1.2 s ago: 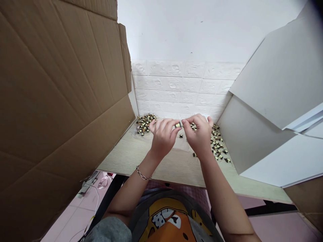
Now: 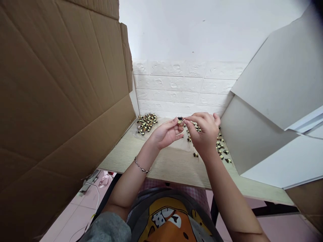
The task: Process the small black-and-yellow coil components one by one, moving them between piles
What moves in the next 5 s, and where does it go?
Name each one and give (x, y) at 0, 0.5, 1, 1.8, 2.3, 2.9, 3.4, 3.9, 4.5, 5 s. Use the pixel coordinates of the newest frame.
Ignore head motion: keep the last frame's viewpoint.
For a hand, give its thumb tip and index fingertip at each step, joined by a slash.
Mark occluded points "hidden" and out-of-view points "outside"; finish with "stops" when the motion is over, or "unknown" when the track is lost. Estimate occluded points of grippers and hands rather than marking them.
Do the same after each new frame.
black-and-yellow coil component: (180, 121) (182, 123) (181, 125) (179, 121) (181, 121) (180, 123) (176, 124) (176, 123) (178, 128) (177, 127)
left hand: (178, 118)/(181, 122) (181, 120)/(185, 123) (182, 122)/(184, 125) (181, 123)/(180, 120) (180, 124)/(180, 120) (182, 126)/(180, 121) (178, 126)/(177, 122) (177, 125)/(177, 121) (177, 125)/(182, 129) (178, 126)/(182, 128)
right hand: (186, 120)/(185, 120) (186, 123)/(183, 123) (185, 123)/(183, 124) (186, 120)/(182, 126) (183, 125)/(180, 130) (187, 127)/(189, 134) (184, 126)/(186, 133) (182, 126)/(180, 132) (184, 126)/(185, 133) (183, 124)/(182, 129)

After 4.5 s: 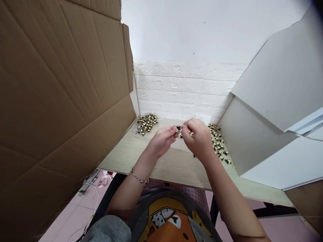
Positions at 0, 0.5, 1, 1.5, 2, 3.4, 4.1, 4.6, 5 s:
black-and-yellow coil component: (178, 128) (178, 127) (178, 126) (178, 119) (180, 121) (177, 121) (182, 119) (181, 119) (182, 121)
left hand: (177, 126)/(182, 129) (178, 126)/(183, 128) (178, 125)/(181, 127) (176, 116)/(178, 121) (179, 118)/(181, 122) (177, 118)/(178, 122) (180, 116)/(183, 120) (183, 123)/(180, 115) (184, 127)/(182, 118)
right hand: (185, 126)/(185, 133) (183, 124)/(182, 129) (182, 125)/(183, 131) (187, 121)/(185, 125) (187, 121)/(182, 120) (183, 120)/(178, 120) (187, 119)/(187, 116) (184, 125)/(186, 118) (184, 126)/(185, 119)

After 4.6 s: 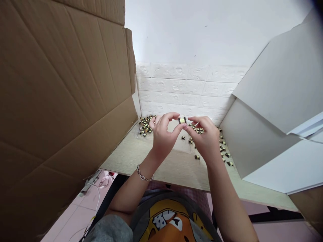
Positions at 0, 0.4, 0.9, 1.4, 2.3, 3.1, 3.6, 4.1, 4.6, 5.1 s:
black-and-yellow coil component: (183, 120) (184, 123) (182, 125) (180, 128) (181, 145) stops
left hand: (185, 125)/(182, 117) (186, 129)/(184, 120) (185, 128)/(180, 120) (178, 132)/(170, 124) (162, 140)/(164, 141) (148, 119)/(152, 120) (150, 119)/(152, 122) (148, 116)/(148, 116) (147, 115)/(147, 114) (164, 106)/(164, 106)
right hand: (186, 126)/(188, 119) (185, 128)/(187, 121) (186, 129)/(184, 123) (183, 131)/(181, 128) (187, 137)/(185, 138) (187, 136)/(184, 138) (187, 137)/(184, 140) (189, 136)/(186, 134) (190, 136)/(187, 133) (187, 125)/(185, 126)

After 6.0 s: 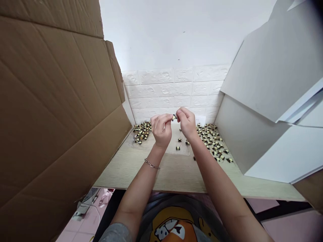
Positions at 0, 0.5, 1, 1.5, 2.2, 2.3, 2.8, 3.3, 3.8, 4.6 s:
black-and-yellow coil component: (175, 117) (177, 120) (179, 117) (178, 123) (176, 123) (175, 123) (173, 124) stops
left hand: (170, 119)/(173, 117) (174, 120)/(176, 119) (168, 117)/(169, 117) (175, 126)/(172, 116) (178, 126)/(176, 121) (178, 126)/(176, 121) (177, 126)/(175, 121) (176, 125)/(174, 121) stops
right hand: (178, 110)/(178, 119) (181, 112)/(180, 121) (187, 114)/(184, 121) (184, 118)/(181, 123) (182, 120)/(178, 124) (181, 120)/(179, 123) (181, 120)/(179, 121) (183, 120)/(180, 121) (180, 121)/(178, 122) (177, 123)/(175, 123)

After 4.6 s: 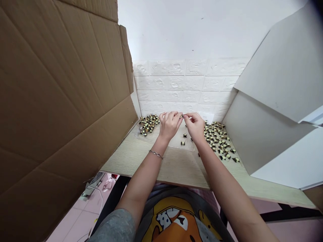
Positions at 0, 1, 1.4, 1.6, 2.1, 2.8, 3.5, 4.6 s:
right hand: (186, 116)/(184, 117) (188, 118)/(187, 118) (199, 113)/(197, 111) (191, 115)/(188, 109) (189, 115)/(187, 111) (188, 115)/(186, 113) (188, 116)/(186, 117) (185, 117)/(185, 116)

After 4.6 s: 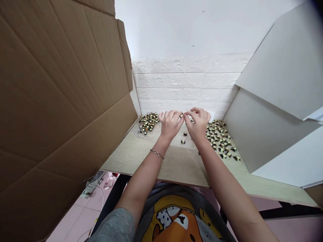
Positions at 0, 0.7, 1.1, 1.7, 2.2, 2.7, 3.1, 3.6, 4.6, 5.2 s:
right hand: (185, 115)/(185, 115) (191, 111)/(193, 107) (189, 112)/(187, 112) (189, 112)/(187, 115) (188, 113)/(186, 116) (189, 112)/(188, 116) (190, 111)/(189, 115) (191, 111)/(190, 113) (189, 112)/(188, 114) (188, 113)/(188, 115)

